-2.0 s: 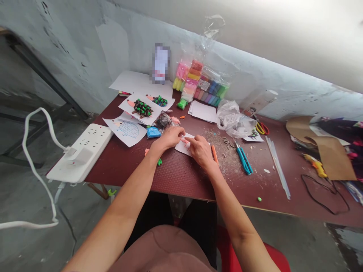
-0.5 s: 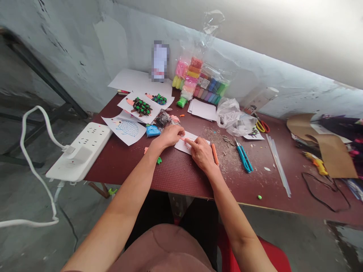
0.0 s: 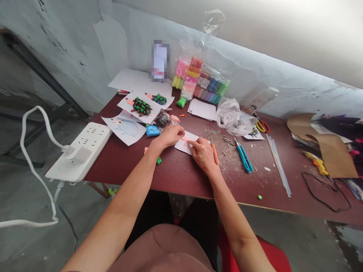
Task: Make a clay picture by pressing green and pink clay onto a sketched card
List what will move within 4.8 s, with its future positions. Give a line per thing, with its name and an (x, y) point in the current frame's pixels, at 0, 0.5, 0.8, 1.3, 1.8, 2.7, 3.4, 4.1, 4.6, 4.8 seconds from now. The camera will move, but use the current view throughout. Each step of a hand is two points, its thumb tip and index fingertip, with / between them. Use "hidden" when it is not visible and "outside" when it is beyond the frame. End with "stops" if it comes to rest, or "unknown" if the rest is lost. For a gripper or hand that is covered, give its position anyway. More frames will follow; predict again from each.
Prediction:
right hand: (193, 145)/(185, 142) (190, 145)/(186, 145) (190, 145)/(187, 146) (189, 145)/(185, 145) (189, 146)/(183, 145) (192, 145)/(186, 142) (194, 143)/(188, 140) (198, 138)/(196, 135) stops

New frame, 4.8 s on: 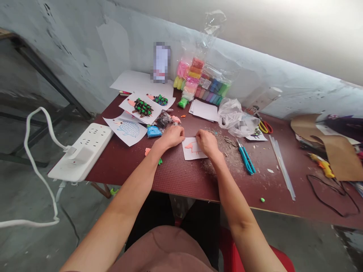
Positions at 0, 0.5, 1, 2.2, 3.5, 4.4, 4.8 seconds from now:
right hand: (199, 136)/(195, 138) (198, 146)/(192, 144) (195, 148)/(188, 148) (196, 148)/(189, 148) (196, 148)/(190, 146) (197, 148)/(190, 146) (195, 150)/(187, 147)

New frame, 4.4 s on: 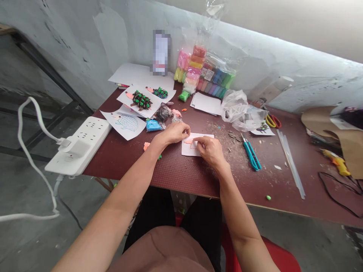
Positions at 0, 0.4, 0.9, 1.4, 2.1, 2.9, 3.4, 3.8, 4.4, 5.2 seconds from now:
right hand: (198, 143)/(191, 141) (196, 145)/(188, 142) (198, 144)/(190, 142) (197, 145)/(190, 142) (191, 142)/(191, 144) (188, 142)/(185, 142) (188, 141)/(184, 143) (187, 140)/(183, 142) (188, 141)/(186, 144) (186, 141)/(182, 143)

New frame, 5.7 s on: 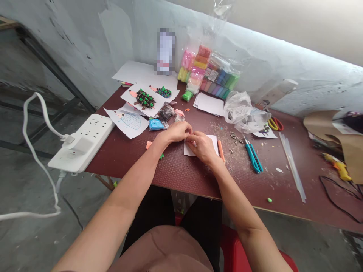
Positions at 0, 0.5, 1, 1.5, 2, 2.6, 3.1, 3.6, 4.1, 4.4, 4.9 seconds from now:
right hand: (187, 141)/(183, 142) (189, 141)/(185, 142) (191, 144)/(187, 146) (196, 142)/(187, 141) (197, 143)/(189, 141) (197, 146)/(189, 144) stops

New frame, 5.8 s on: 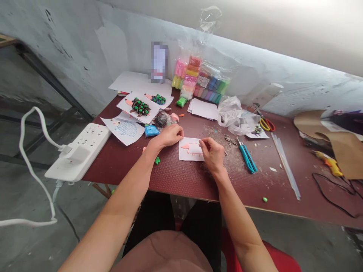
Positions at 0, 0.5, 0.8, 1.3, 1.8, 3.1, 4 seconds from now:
right hand: (200, 141)/(198, 144) (190, 151)/(182, 147) (190, 151)/(182, 147) (191, 150)/(182, 145) (195, 145)/(190, 146) (193, 143)/(189, 144) (195, 143)/(189, 141)

